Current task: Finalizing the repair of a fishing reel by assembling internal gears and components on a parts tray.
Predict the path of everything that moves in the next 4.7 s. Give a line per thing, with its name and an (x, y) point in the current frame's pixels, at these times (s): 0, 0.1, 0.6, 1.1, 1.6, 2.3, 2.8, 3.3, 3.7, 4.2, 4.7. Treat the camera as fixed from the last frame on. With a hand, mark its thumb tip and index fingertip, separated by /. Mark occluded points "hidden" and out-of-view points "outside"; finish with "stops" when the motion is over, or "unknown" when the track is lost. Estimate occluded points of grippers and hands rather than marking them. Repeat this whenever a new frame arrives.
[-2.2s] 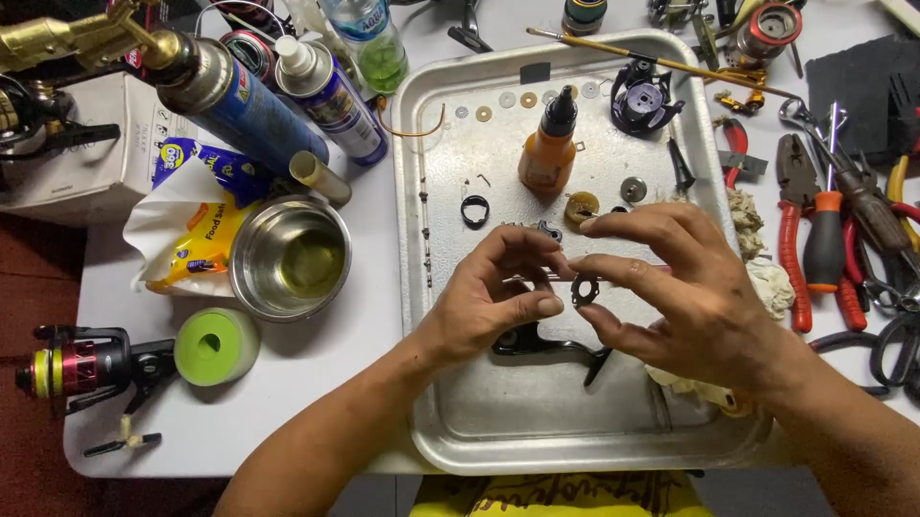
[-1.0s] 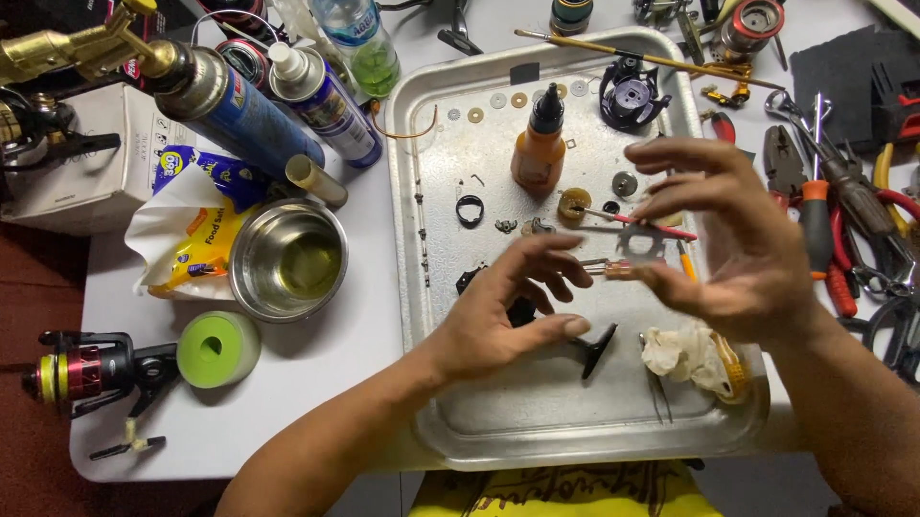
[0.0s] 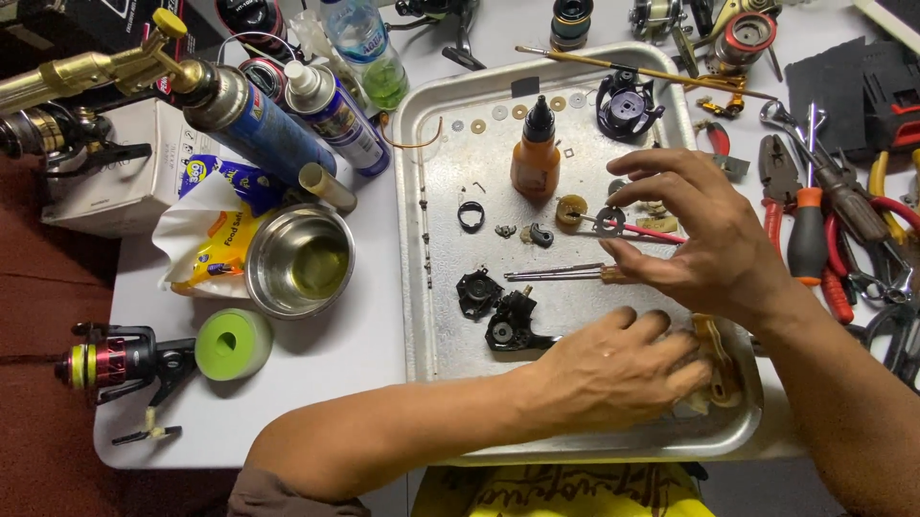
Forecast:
flat metal ring plate: (609, 221) (613, 220) (598, 231) (600, 231) (604, 250) (558, 289) (550, 316) (551, 329) (547, 351) stops
black fishing reel body: (515, 327) (515, 327) (532, 323) (543, 333) (528, 304) (511, 316) (504, 329) (513, 337) (510, 343) stops
crumpled white tissue: (696, 391) (684, 375) (653, 371) stops
left hand: (678, 363)/(682, 368) (676, 372)/(701, 331) (549, 325)/(494, 307) (547, 330)/(518, 312) (530, 307)/(552, 271) (521, 319)/(550, 298) (528, 332)/(560, 314) (538, 345)/(560, 332) (531, 356)/(573, 333) (523, 362)/(562, 332) (522, 361)/(566, 339)
right hand: (606, 246)/(615, 200) (607, 246)/(617, 199) (595, 257)/(602, 207) (595, 255)/(602, 205) (601, 281)/(604, 234) (555, 310)/(550, 272) (564, 334)/(544, 299) (566, 342)/(543, 319) (563, 355)/(528, 342) (560, 377)/(536, 326) (560, 378)/(532, 338)

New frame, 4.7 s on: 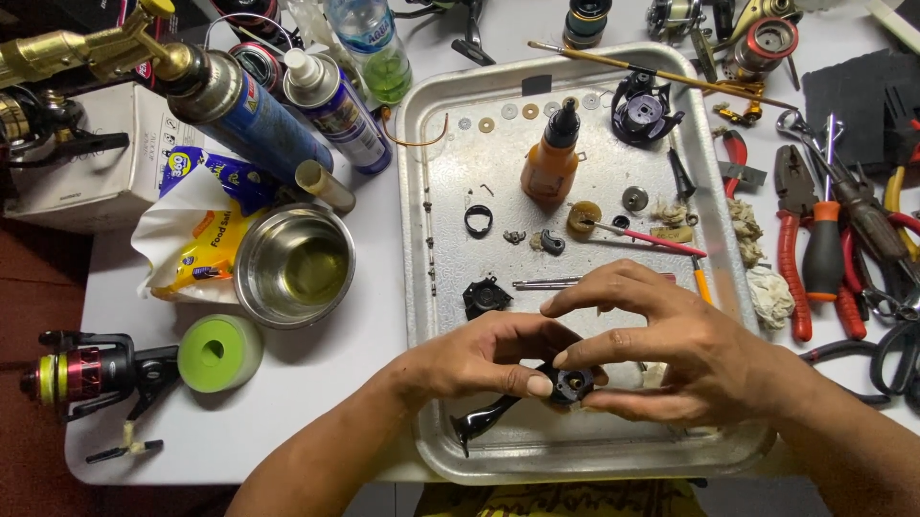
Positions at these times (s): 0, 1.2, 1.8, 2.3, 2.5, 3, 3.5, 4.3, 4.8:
flat metal ring plate: (574, 383) (562, 373) (562, 366) (561, 371) (561, 369) (559, 368) (557, 372) (564, 379) (566, 372)
black fishing reel body: (540, 382) (535, 371) (535, 365) stops
left hand: (547, 389)/(589, 363) (548, 386)/(581, 360) (551, 376)/(575, 350) (551, 382)/(582, 356) (550, 380)/(578, 356) (548, 383)/(577, 355) (546, 385)/(575, 355) (544, 401)/(579, 348) (545, 391)/(575, 339)
right hand: (586, 408)/(558, 365) (574, 393)/(553, 350) (575, 386)/(554, 344) (577, 387)/(550, 348) (575, 384)/(549, 346) (574, 386)/(556, 346) (573, 389)/(552, 351) (578, 403)/(568, 355) (572, 396)/(574, 350)

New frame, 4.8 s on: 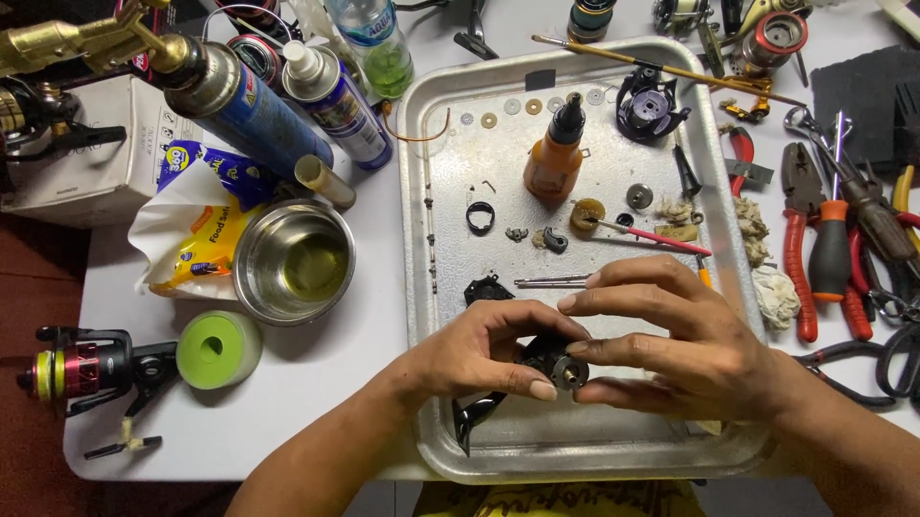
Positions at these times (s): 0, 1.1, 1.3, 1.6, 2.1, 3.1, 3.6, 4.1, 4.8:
right hand: (576, 396)/(578, 350) (584, 394)/(564, 351) (586, 396)/(567, 354) (583, 396)/(567, 352) (579, 388)/(561, 344) (577, 383)/(561, 340) (576, 395)/(553, 339) (580, 382)/(558, 350) (562, 381)/(549, 342)

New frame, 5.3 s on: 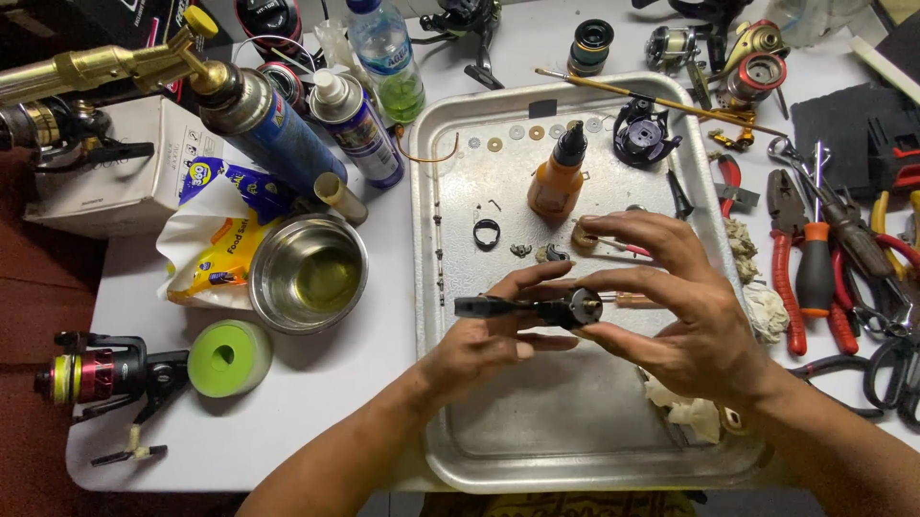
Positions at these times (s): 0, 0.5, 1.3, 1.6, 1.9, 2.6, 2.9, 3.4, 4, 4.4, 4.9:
flat metal ring plate: (585, 306) (571, 294) (575, 335) stops
black fishing reel body: (549, 309) (508, 303) (507, 280) (537, 289) (523, 276) (484, 256) (443, 220) (440, 226) (500, 259) (506, 262) (523, 270)
crumpled white tissue: (683, 408) (683, 408) (689, 397) (641, 275) (560, 251) (655, 372) (657, 427) stops
black plastic collar ring: (486, 234) (486, 234) (486, 234) (486, 234) (486, 234) (486, 234) (486, 234) (493, 236) (551, 254) (541, 279) (537, 280)
left hand: (532, 350)/(565, 266) (490, 275)/(528, 250) (500, 254)/(546, 218) (571, 256)/(603, 229) (546, 243)/(552, 234) (493, 192)/(517, 188) (404, 154)/(450, 161) (398, 163)/(445, 165) (485, 188)/(533, 217) (493, 197)/(537, 222) (510, 215)/(553, 232)
right hand: (585, 328)/(581, 278) (563, 331)/(565, 266) (667, 412)/(659, 367) (667, 301)/(662, 267) (576, 255)/(563, 222) (658, 350)/(649, 340) (555, 281)/(556, 257) (491, 256)/(497, 228) (542, 279)/(551, 228) (528, 305)/(544, 249) (514, 307)/(551, 252)

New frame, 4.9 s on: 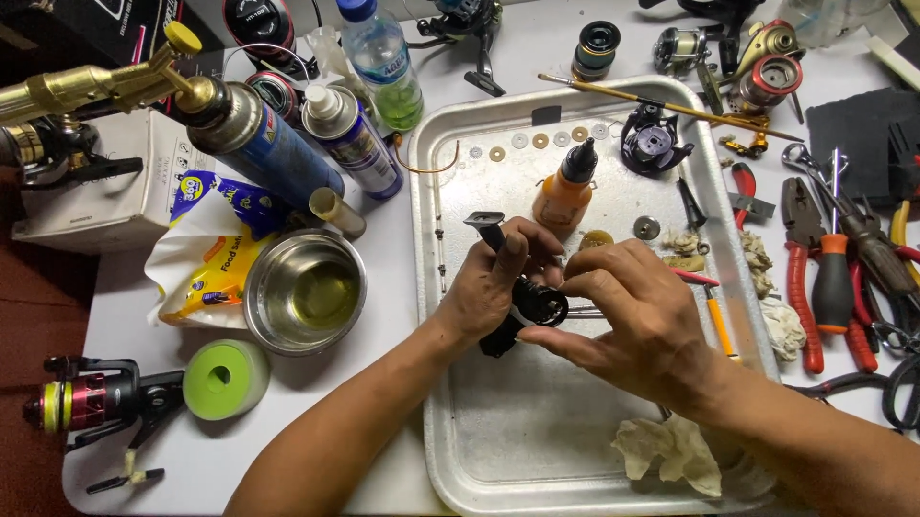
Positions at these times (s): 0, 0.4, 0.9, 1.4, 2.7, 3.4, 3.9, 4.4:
black fishing reel body: (528, 294) (530, 296) (526, 301) (536, 282) (540, 276) (539, 300) (543, 305) (541, 318)
black plastic collar ring: (543, 306) (546, 306) (539, 310) (554, 284) (559, 285) (556, 312) (557, 317) (556, 329)
left hand: (513, 239)/(559, 252) (516, 248)/(559, 257) (510, 237)/(557, 249) (536, 243)/(552, 209) (548, 296)/(547, 185) (532, 278)/(566, 217) (538, 313)/(572, 222) (530, 287)/(567, 223)
right hand: (519, 336)/(558, 279) (520, 328)/(555, 277) (523, 349)/(532, 274) (557, 315)/(550, 247) (572, 314)/(560, 253) (553, 344)/(561, 286) (543, 351)/(570, 293) (551, 355)/(545, 301)

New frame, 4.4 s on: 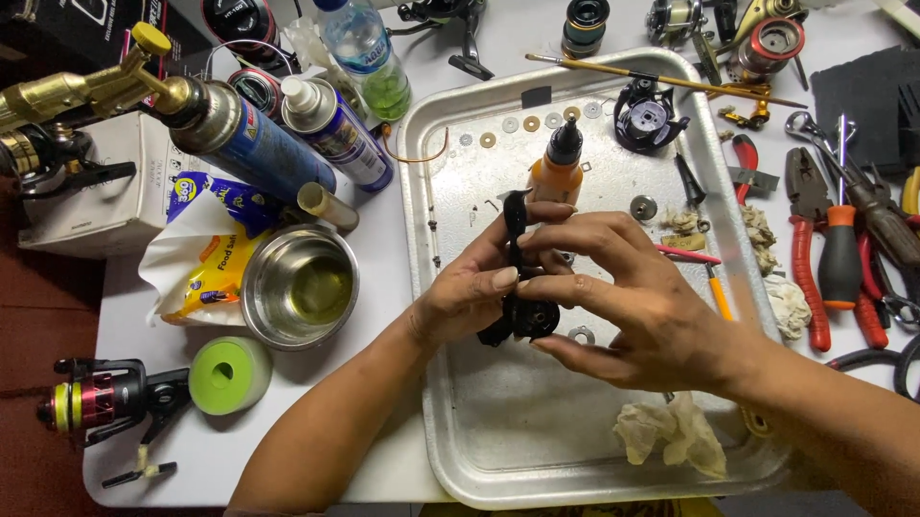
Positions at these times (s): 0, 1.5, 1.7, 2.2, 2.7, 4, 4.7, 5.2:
left hand: (512, 274)/(552, 207) (506, 315)/(576, 209) (519, 324)/(578, 208) (512, 316)/(574, 204) (514, 309)/(579, 208) (516, 316)/(576, 204) (519, 308)/(570, 195) (516, 307)/(565, 193)
right hand: (532, 342)/(524, 287) (519, 359)/(543, 301) (524, 381)/(534, 287) (522, 355)/(528, 294) (525, 353)/(526, 299) (520, 350)/(528, 293) (528, 341)/(526, 283) (526, 347)/(519, 283)

